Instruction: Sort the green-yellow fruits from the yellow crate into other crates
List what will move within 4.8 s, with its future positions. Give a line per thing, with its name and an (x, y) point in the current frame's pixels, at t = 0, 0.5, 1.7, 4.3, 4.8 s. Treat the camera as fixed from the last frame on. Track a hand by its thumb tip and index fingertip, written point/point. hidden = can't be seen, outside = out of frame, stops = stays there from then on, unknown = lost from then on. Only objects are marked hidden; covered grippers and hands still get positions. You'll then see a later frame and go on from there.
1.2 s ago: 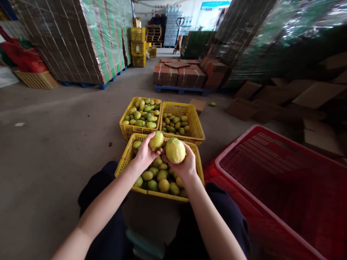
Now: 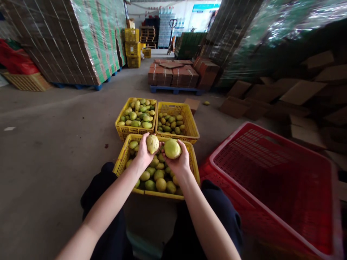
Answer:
small green-yellow fruit: (152, 144) (150, 142) (155, 152) (140, 122) hidden
large bumpy green-yellow fruit: (172, 149) (170, 150) (175, 154) (183, 163) (161, 168)
left hand: (150, 132)/(152, 133) (146, 134)/(149, 133) (147, 134)/(160, 145) (140, 120)/(139, 122) (132, 181)/(133, 179)
right hand: (176, 139)/(171, 140) (174, 139)/(170, 140) (182, 142)/(170, 143) (183, 152)/(182, 156) (163, 158)/(164, 162)

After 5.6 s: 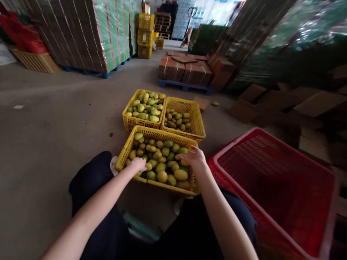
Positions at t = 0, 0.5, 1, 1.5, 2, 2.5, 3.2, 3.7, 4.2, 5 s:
large round green-yellow fruit: hidden hidden hidden (151, 159) (198, 150) (209, 158) (212, 149) (202, 148) (184, 147) (191, 148)
left hand: (146, 169)/(145, 162) (154, 167)/(150, 162) (152, 169)/(151, 159) (154, 161)/(149, 156) (200, 150)/(191, 142) (145, 165)/(144, 161) (157, 163)/(161, 155) (161, 125)/(169, 138) (162, 132)/(162, 133) (178, 147)/(167, 138)
right hand: (188, 148)/(186, 147) (184, 136)/(182, 132) (217, 148)/(217, 141) (219, 151)/(220, 146) (209, 145)/(202, 144) (220, 155)/(214, 150) (226, 144)/(213, 142) (213, 141)/(201, 141) (188, 148)/(187, 142) (186, 151)/(196, 141)

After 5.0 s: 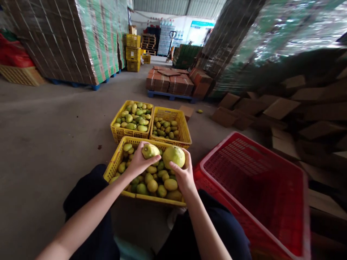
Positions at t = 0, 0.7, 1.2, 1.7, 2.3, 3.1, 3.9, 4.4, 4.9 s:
large round green-yellow fruit: (173, 157) (167, 154) (167, 156) (166, 158) (164, 160) (164, 165) (166, 166) (165, 164) hidden
small yellowish fruit: (150, 152) (148, 151) (148, 153) (148, 159) (151, 149) (148, 156) (150, 159) (150, 157) (147, 155)
left hand: (161, 157)/(151, 148) (159, 162)/(151, 146) (160, 164)/(148, 144) (147, 146)/(150, 158) (150, 140)/(153, 139) (148, 144)/(151, 146) (150, 149)/(154, 148) (147, 144)/(149, 148) (145, 142)/(148, 146)
right hand: (169, 161)/(178, 150) (157, 161)/(173, 150) (156, 162)/(174, 152) unknown

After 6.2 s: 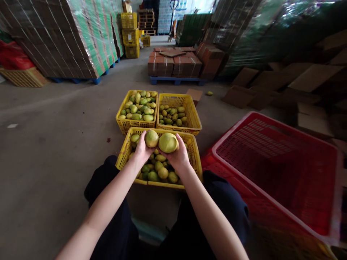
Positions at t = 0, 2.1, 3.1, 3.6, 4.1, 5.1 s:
large round green-yellow fruit: (168, 142) (169, 147) (168, 147) (170, 146) (171, 143) (174, 134)
left hand: (146, 130)/(151, 131) (149, 134)/(152, 136) (149, 130)/(154, 136) (148, 130)/(153, 136) (152, 133)/(157, 136) (161, 140)/(153, 125)

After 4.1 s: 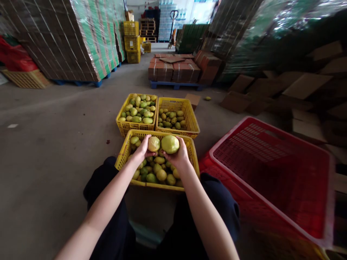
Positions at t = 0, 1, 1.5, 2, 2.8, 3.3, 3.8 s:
large round green-yellow fruit: (169, 145) (172, 136) (172, 136) (171, 136) (173, 134) (165, 141) (166, 142)
small yellowish fruit: (153, 144) (153, 134) (155, 134) (155, 135) (152, 132) (148, 136) (151, 140)
left hand: (151, 134)/(156, 138) (159, 141)/(152, 126) (160, 141)/(155, 126) (160, 141)/(155, 127) (149, 132)/(149, 128) (150, 130)/(149, 131) (145, 132)/(150, 133)

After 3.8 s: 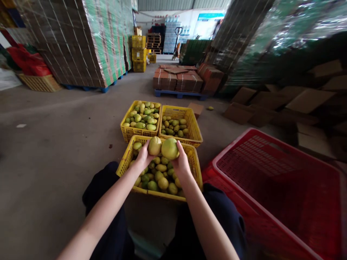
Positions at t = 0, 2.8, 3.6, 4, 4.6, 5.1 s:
large round green-yellow fruit: (170, 149) (168, 164) hidden hidden hidden hidden
oblong yellow fruit: hidden hidden hidden (177, 179) (175, 165) (195, 160)
left hand: (150, 138)/(154, 139) (145, 184)/(144, 185) (143, 187)/(139, 189) (142, 187)/(140, 190) (144, 181)/(142, 185) (161, 173)/(159, 166)
right hand: (176, 140)/(170, 142) (172, 155)/(169, 159) (166, 175)/(171, 173) (175, 184)/(176, 175) (175, 158)/(175, 163) (200, 153)/(192, 154)

